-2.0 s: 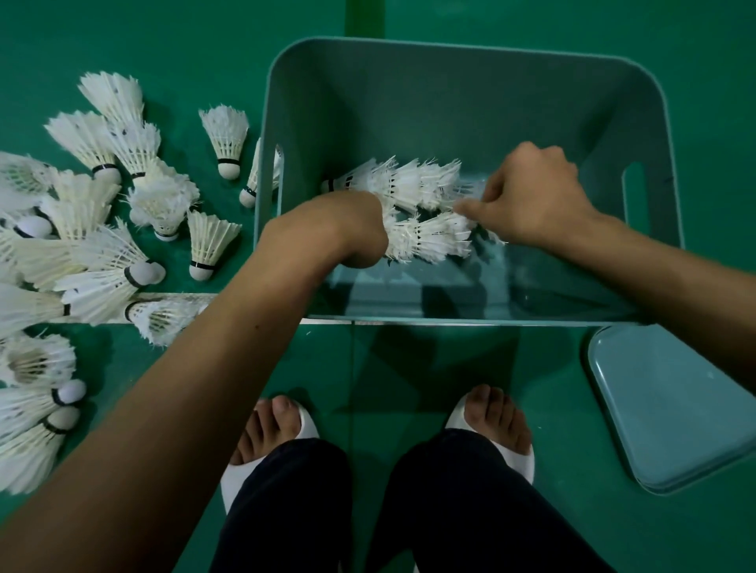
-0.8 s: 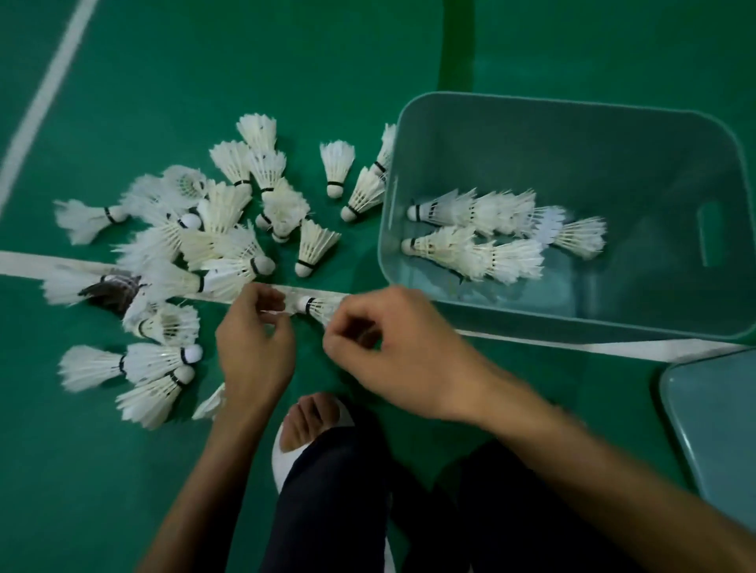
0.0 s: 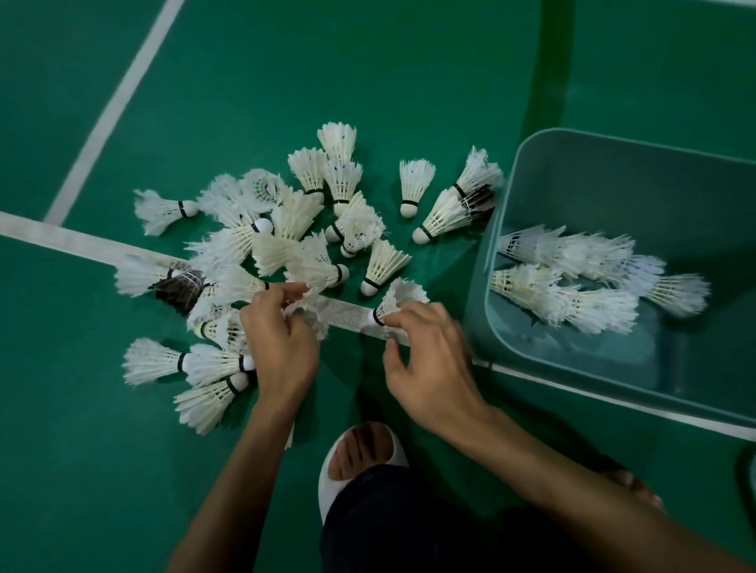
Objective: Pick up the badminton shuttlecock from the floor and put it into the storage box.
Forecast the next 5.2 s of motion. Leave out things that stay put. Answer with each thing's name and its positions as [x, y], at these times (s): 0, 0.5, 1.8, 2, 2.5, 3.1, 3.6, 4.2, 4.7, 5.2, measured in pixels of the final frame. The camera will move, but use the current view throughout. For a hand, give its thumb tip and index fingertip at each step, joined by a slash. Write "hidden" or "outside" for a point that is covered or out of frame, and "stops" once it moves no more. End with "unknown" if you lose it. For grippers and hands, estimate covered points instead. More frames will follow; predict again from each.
white feather shuttlecock: [399, 301] [395, 291] [725, 316] [702, 333] [663, 288] [672, 297] [651, 264] [654, 268] stops
white feather shuttlecock: [310, 315] [350, 270] [680, 267] [655, 298] [610, 355] [608, 342] [617, 335] [671, 300] [727, 332] [680, 322]
white feather shuttlecock: [298, 310] [339, 264] [685, 249] [652, 288] [593, 358] [585, 345] [593, 339] [610, 293] [589, 303] [542, 331]
left hand: [292, 315]/[305, 288] [330, 263]/[339, 259] [644, 241]/[634, 259] [578, 275]/[579, 298] [574, 322]/[579, 330] [575, 305]/[569, 318] [582, 298]/[586, 306] [626, 269]/[619, 274] [581, 260]/[573, 259] [567, 323]/[553, 300]
right hand: [391, 343]/[385, 323] [415, 317]/[395, 289] outside [710, 287]/[710, 305] [654, 271]/[639, 298] [704, 279]/[692, 275] [683, 228]/[666, 231] [673, 301]/[668, 263] [754, 311]/outside [695, 315]/[697, 317]

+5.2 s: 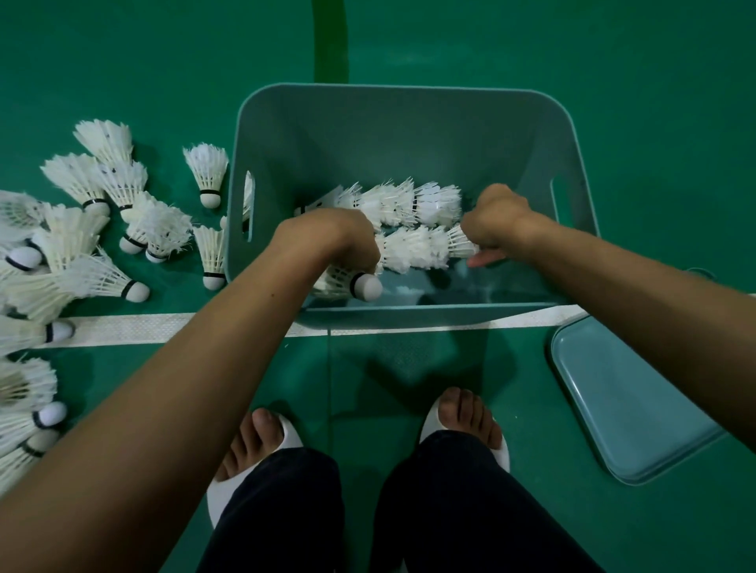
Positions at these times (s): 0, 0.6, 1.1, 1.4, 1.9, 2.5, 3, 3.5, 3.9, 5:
white feather shuttlecock: [345, 284] [384, 228] [387, 241] [382, 292] [323, 297] stops
cream feather shuttlecock: [213, 254] [213, 254] [213, 254] [213, 254] [213, 254] [213, 254] [196, 246] [183, 329] [87, 294] [353, 294]
frayed white shuttlecock: [169, 232] [169, 232] [169, 232] [169, 232] [169, 232] [169, 232] [169, 232] [182, 243] [86, 182] [373, 193]
cream feather shuttlecock: [141, 226] [141, 226] [141, 226] [141, 226] [141, 226] [141, 226] [141, 226] [139, 229] [10, 179] [328, 160]
cream feather shuttlecock: [106, 142] [106, 142] [106, 142] [106, 142] [106, 142] [106, 142] [106, 142] [118, 135] [129, 144] [159, 170]
left hand: [368, 270]/[363, 252] [399, 191]/[397, 191] [422, 206]/[398, 188] [379, 195]/[377, 185] [296, 98]/[312, 100] [124, 248]/[130, 240] [165, 265]/[133, 225] [192, 263]/[165, 254] [107, 208]/[86, 205] [370, 218]/[351, 192]
right hand: [472, 233]/[471, 234] [467, 185]/[462, 197] [407, 237]/[421, 222] [385, 293]/[395, 291] [338, 298]/[349, 290] [168, 139]/[195, 203] [217, 306]/[202, 280] [197, 329]/[187, 297] [114, 292]/[88, 241] [375, 281]/[358, 282]

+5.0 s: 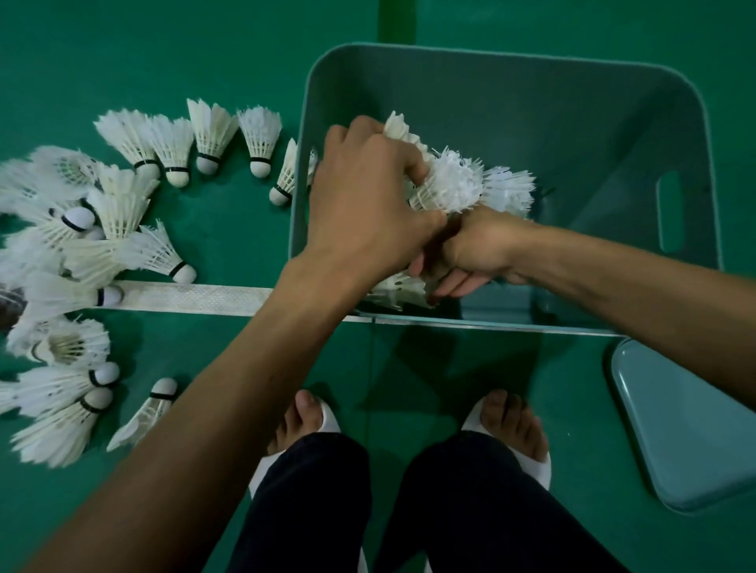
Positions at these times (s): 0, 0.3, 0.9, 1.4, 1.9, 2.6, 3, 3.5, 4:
frayed white shuttlecock: [451, 183] [454, 192] [461, 240] [491, 280] [433, 279] [435, 286] stops
cream feather shuttlecock: [403, 139] [405, 153] hidden hidden [423, 238] [448, 261] [464, 276] [486, 274] [453, 292]
left hand: [442, 210]/[423, 178] [439, 220]/[424, 188] [439, 261]/[424, 230] [425, 248]/[415, 245] [423, 226]/[416, 228] [474, 271]/[466, 276] [492, 266]/[472, 275] [380, 276]/[384, 293] [382, 270]/[389, 283]
right hand: [432, 274]/[415, 275] [419, 278]/[418, 280] [474, 241]/[505, 249] [506, 266]/[515, 277] [456, 269]/[459, 279] [465, 221]/[487, 242] [494, 249]/[518, 260] [513, 268]/[518, 283] [476, 300]/[487, 311]

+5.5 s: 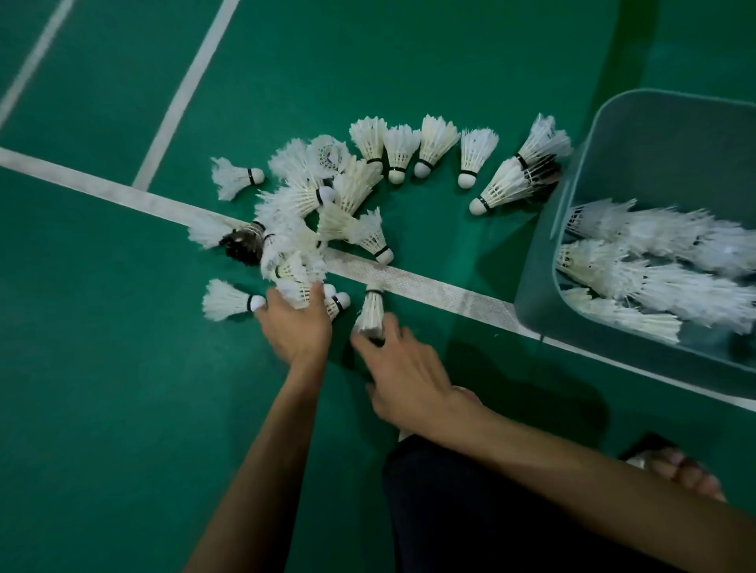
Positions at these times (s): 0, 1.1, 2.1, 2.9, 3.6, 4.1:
flattened white shuttlecock: [371, 311] [432, 216] [716, 341] [680, 339] stops
white feather shuttlecock: [301, 292] [373, 247] [664, 256] outside [725, 354] [701, 353]
cream feather shuttlecock: [331, 307] [388, 287] [638, 291] [728, 307] [618, 314] [707, 279]
left hand: [314, 279]/[279, 292] [393, 256]/[391, 274] [695, 270]/[661, 248] outside [726, 357]/[641, 337] outside/[696, 244]
right hand: [376, 385]/[359, 332] [432, 240]/[438, 261] [738, 354]/outside outside outside [718, 350]/[720, 350]

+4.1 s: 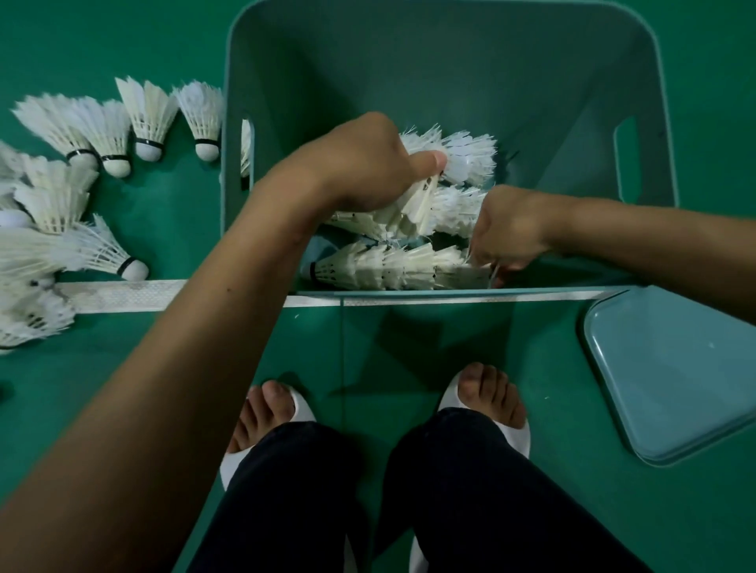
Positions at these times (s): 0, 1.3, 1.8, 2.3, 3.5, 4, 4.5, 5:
cream feather shuttlecock: [416, 203] [524, 251] [498, 260] [486, 257] [497, 257] stops
white feather shuttlecock: [257, 86] [257, 86] [257, 86] [257, 86] [257, 86] [196, 18] outside [377, 96]
cream feather shuttlecock: [251, 146] [251, 146] [251, 146] [251, 146] [251, 146] [219, 171] [279, 191] [182, 74]
black feather shuttlecock: [248, 125] [248, 125] [248, 125] [248, 125] [248, 125] [248, 125] [274, 151] [121, 49]
white feather shuttlecock: [202, 118] [202, 118] [202, 118] [202, 118] [202, 118] [202, 118] [249, 114] [235, 112]
left hand: [446, 150]/[386, 170] [370, 255]/[371, 272] unknown
right hand: [480, 261]/[483, 260] [548, 222]/[547, 230] [516, 241]/[518, 242] [504, 247]/[512, 258] [184, 29]/[214, 43] [182, 7]/[221, 26] outside [402, 84]/[413, 110]

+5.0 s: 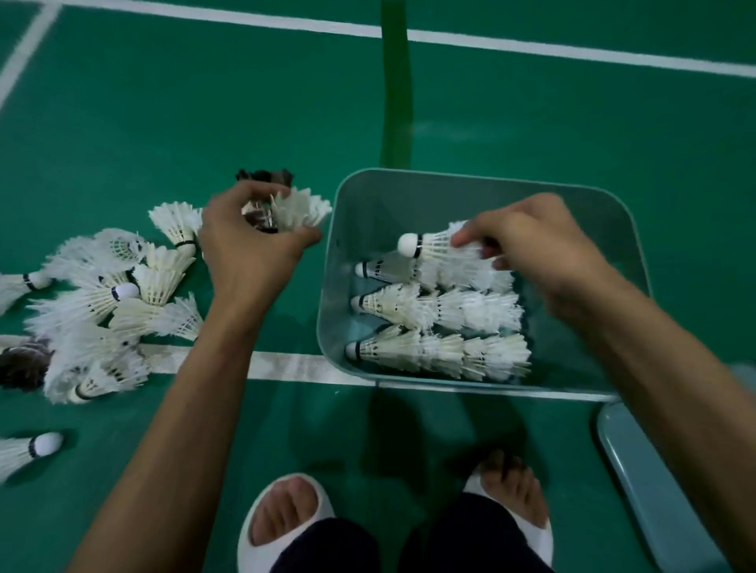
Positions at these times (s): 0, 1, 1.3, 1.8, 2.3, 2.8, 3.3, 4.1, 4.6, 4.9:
white feather shuttlecock: [439, 245] [410, 251] [403, 252] [389, 248] [388, 262] [388, 262] [388, 262] [386, 238] [389, 242] [384, 238]
cream feather shuttlecock: [298, 210] [425, 269] [429, 329] [423, 335] [422, 321] [455, 336] [419, 336] [422, 314] [420, 315] [416, 302]
black feather shuttlecock: [263, 195] [443, 243] [462, 320] [446, 304] [432, 291] [471, 323] [437, 236] [422, 244] [424, 248] [421, 241]
white feather shuttlecock: [311, 225] [290, 225] stops
left hand: [320, 230]/[286, 194] [429, 298]/[426, 246] [421, 354]/[436, 311] [409, 354]/[432, 312] [420, 346]/[428, 298] [454, 365]/[462, 317] [421, 367]/[425, 321] [409, 326]/[413, 287] [408, 317]/[408, 283] [395, 308]/[394, 280]
right hand: [454, 234]/[459, 248] [427, 250]/[430, 254] [408, 240]/[412, 251] [395, 266]/[400, 251] [417, 225]/[428, 236] [452, 286]/[454, 296] [443, 214]/[441, 223] [402, 234]/[420, 238] [409, 242]/[422, 249] [427, 242]/[422, 249]

